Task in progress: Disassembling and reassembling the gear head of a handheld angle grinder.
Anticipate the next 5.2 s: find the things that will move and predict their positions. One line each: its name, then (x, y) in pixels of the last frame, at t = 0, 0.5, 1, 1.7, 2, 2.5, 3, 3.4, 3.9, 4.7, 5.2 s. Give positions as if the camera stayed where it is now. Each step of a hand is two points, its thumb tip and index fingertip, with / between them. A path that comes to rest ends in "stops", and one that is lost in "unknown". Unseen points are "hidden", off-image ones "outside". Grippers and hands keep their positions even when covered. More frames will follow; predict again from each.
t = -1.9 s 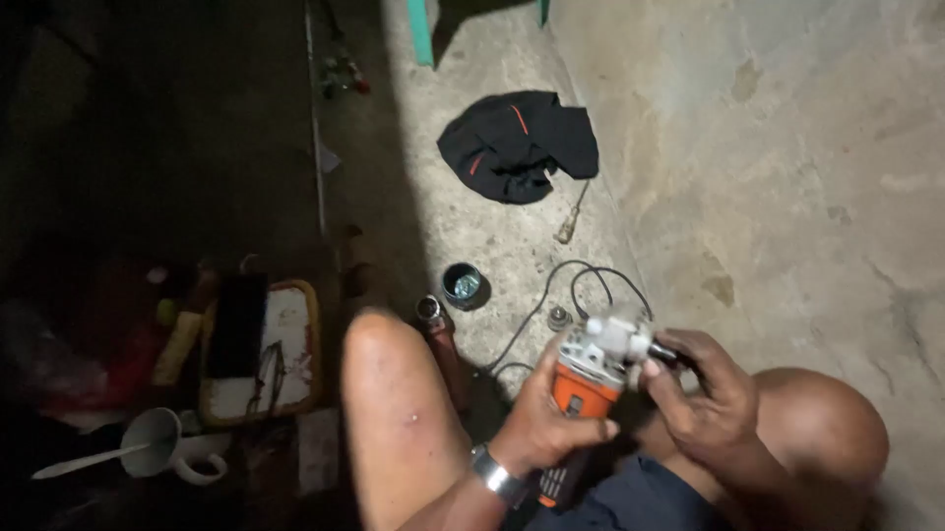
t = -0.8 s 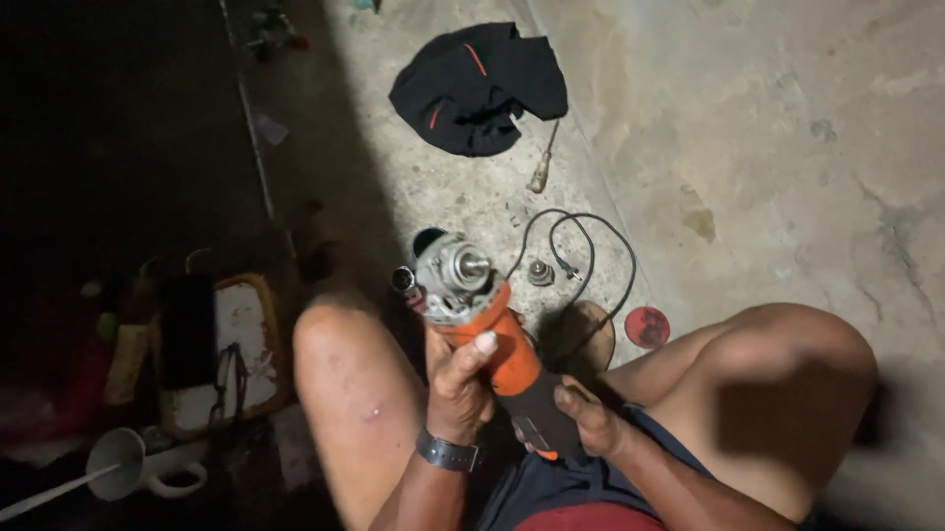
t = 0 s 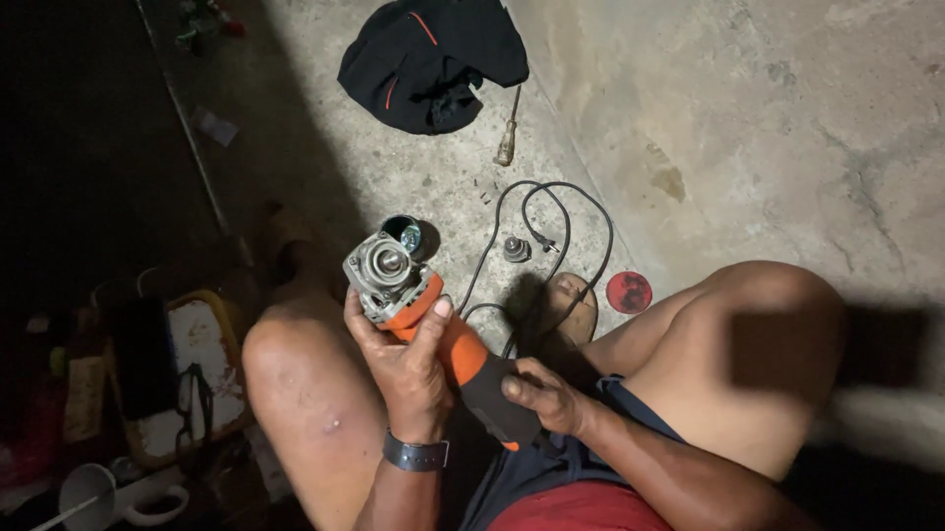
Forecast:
orange and black angle grinder: (449, 342) (457, 350) (457, 347) (459, 348) (461, 356) (456, 358) (483, 301) (506, 289) (502, 283) (495, 298) (495, 298)
metal spindle gear assembly: (515, 249) (515, 249) (515, 249) (515, 249) (524, 253) (520, 245) (560, 139) (595, 170) (571, 176) (554, 184) (510, 230)
left hand: (440, 304)/(361, 279) (440, 300)/(390, 278) (442, 298)/(392, 277) (444, 299)/(388, 290) (442, 309)/(389, 298) (433, 310)/(383, 305) (503, 271)/(445, 253) (522, 285)/(482, 257) (513, 289)/(487, 249) (521, 204)/(521, 192) (487, 194)/(523, 208)
right hand: (502, 384)/(506, 406) (505, 396)/(503, 412) (505, 396)/(526, 406) (508, 299)/(497, 318) (532, 266)/(535, 246) (520, 246)/(520, 237) (574, 142)/(578, 124) (609, 161)/(624, 148) (578, 186)/(596, 169) (576, 179)/(580, 163) (524, 237)/(525, 204)

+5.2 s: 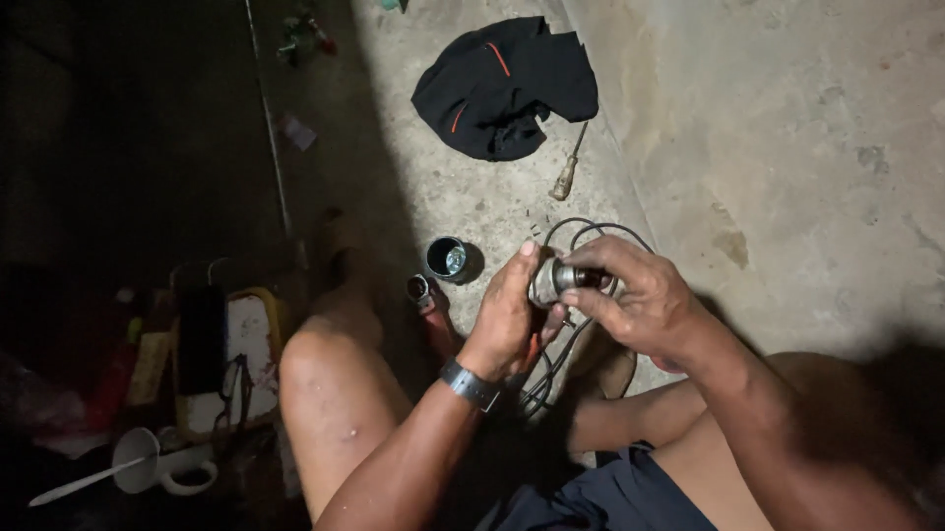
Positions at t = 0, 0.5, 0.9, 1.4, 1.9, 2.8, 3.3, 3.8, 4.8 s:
metal spindle gear assembly: (546, 280) (541, 291) (530, 286) (520, 289) (524, 290) (516, 285) stops
round metal flange nut: (565, 276) (558, 294) (549, 285) (542, 291) (544, 291) (532, 287) (530, 291) (533, 286) (538, 287)
round metal flange nut: (586, 276) (571, 294) (562, 285) (558, 287) (555, 289) (544, 289) (546, 288) (547, 287) hidden
left hand: (528, 242)/(563, 259) (515, 250)/(558, 280) (496, 262)/(536, 269) (493, 263)/(528, 265) (495, 265)/(529, 270) (479, 262)/(517, 267) (480, 261)/(510, 281) (483, 258)/(516, 263) (486, 265)/(520, 267)
right hand: (558, 291)/(563, 259) (564, 300)/(568, 269) (569, 289)/(590, 280) (553, 277)/(549, 304) (549, 308)/(546, 266) (547, 286)/(537, 268) (543, 291)/(538, 276) (539, 307)/(540, 267) (547, 276)/(541, 294)

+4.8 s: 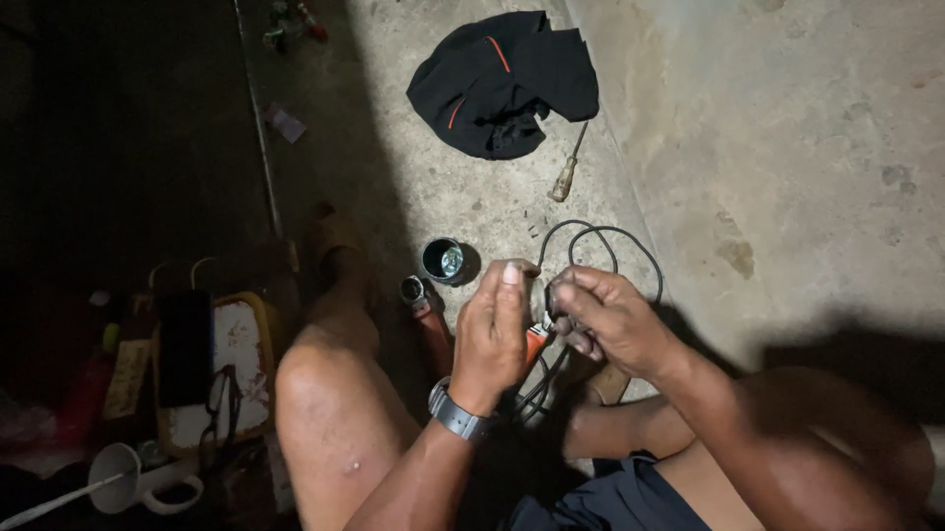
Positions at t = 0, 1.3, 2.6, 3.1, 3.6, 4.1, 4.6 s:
orange and black angle grinder: (533, 348) (533, 348) (593, 317) (547, 359) (507, 352) (506, 358) (503, 359)
metal spindle gear assembly: (530, 295) (532, 228) (518, 222) stops
round metal flange nut: (554, 298) (749, 217) (755, 173) (662, 217) (584, 206) (573, 225) (550, 245)
round metal flange nut: hidden (751, 249) (752, 222) (679, 252) (615, 250) (607, 263) (598, 275)
left hand: (506, 278)/(537, 278) (541, 239)/(523, 225) (629, 294)/(602, 241) (562, 300)/(546, 272) (513, 306)/(502, 277) (521, 317)/(495, 274) (517, 314)/(488, 270)
right hand: (564, 287)/(556, 304) (760, 210)/(748, 215) (764, 173)/(760, 172) (674, 210)/(671, 211) (601, 212)/(589, 207) (594, 229)/(591, 229) (556, 268)/(563, 249)

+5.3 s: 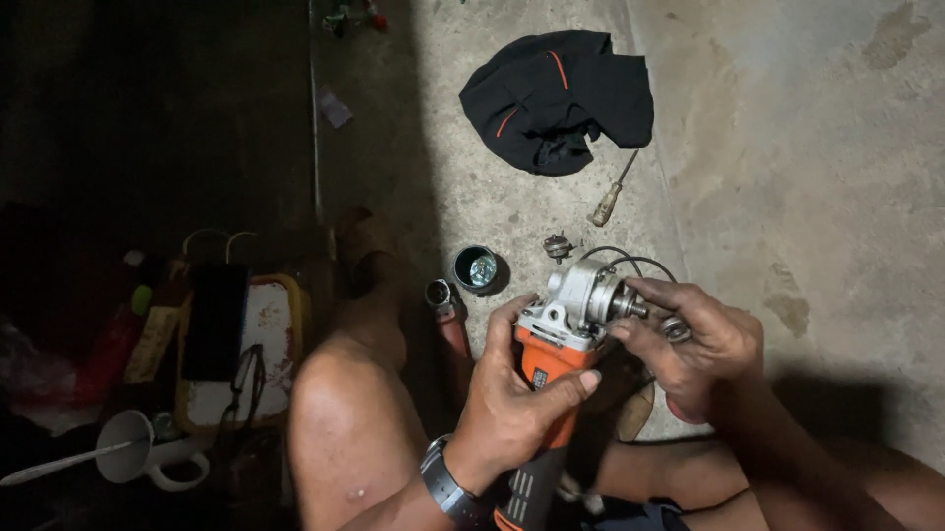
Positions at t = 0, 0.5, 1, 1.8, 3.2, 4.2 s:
orange and black angle grinder: (552, 395) (556, 392) (560, 387) (562, 373) (562, 377) (546, 395)
round metal flange nut: (623, 301) (634, 310) (645, 315) hidden (647, 328) (595, 286)
round metal flange nut: (673, 329) (681, 344) hidden hidden hidden (638, 286)
left hand: (590, 378)/(538, 303) (593, 386)/(542, 305) (599, 391)/(546, 307) (587, 382)/(540, 316) (584, 394)/(534, 296) (573, 365)/(535, 293)
right hand: (615, 329)/(636, 287) (635, 333)/(649, 301) (646, 329)/(648, 306) (655, 355)/(643, 311) (666, 317)/(664, 365) (646, 296)/(640, 268)

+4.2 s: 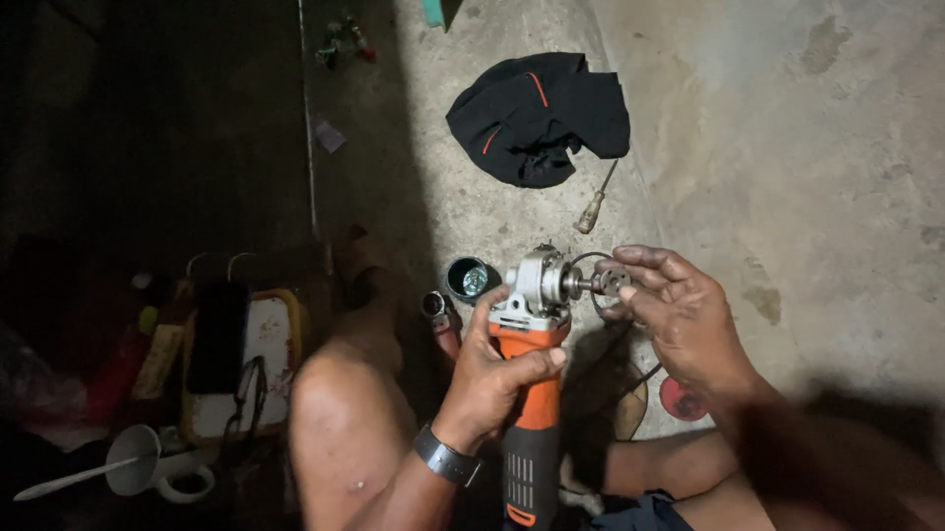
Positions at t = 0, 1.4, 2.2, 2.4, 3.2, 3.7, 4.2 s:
round metal flange nut: (574, 282) (584, 296) (586, 296) (589, 299) (596, 301) (605, 304) (605, 308)
round metal flange nut: (614, 280) (600, 298) (602, 297) (605, 301) (609, 302) (618, 305) (616, 310)
left hand: (557, 357)/(520, 292) (568, 365)/(522, 298) (567, 365)/(523, 299) (572, 367)/(528, 300) (574, 373)/(526, 291) (580, 376)/(534, 293) (578, 380)/(537, 295)
right hand: (622, 290)/(616, 264) (603, 320)/(606, 300) (629, 297)/(622, 267) (625, 310)/(648, 245) (604, 322)/(611, 285) (620, 316)/(621, 300) (625, 289)/(632, 339)

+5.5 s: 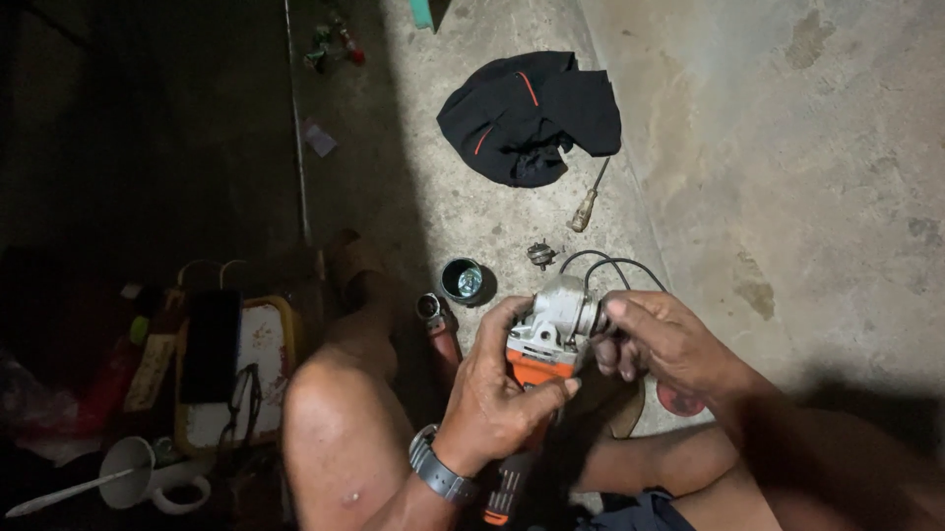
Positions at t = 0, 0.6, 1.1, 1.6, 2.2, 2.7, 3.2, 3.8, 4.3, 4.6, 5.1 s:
left hand: (569, 386)/(528, 301) (565, 392)/(530, 300) (567, 390)/(533, 298) (567, 389)/(523, 296) (561, 398)/(519, 295) (557, 396)/(516, 290) (553, 398)/(515, 290) (561, 392)/(515, 285) (569, 397)/(516, 288) (563, 398)/(513, 287) (561, 394)/(510, 286)
right hand: (609, 305)/(593, 336) (615, 310)/(595, 349) (617, 302)/(594, 350) (611, 304)/(596, 349) (614, 320)/(603, 350) (604, 331)/(595, 349) (608, 323)/(605, 349) (596, 350)/(608, 306) (597, 349)/(612, 310) (608, 334)/(597, 350) (605, 327)/(602, 350)

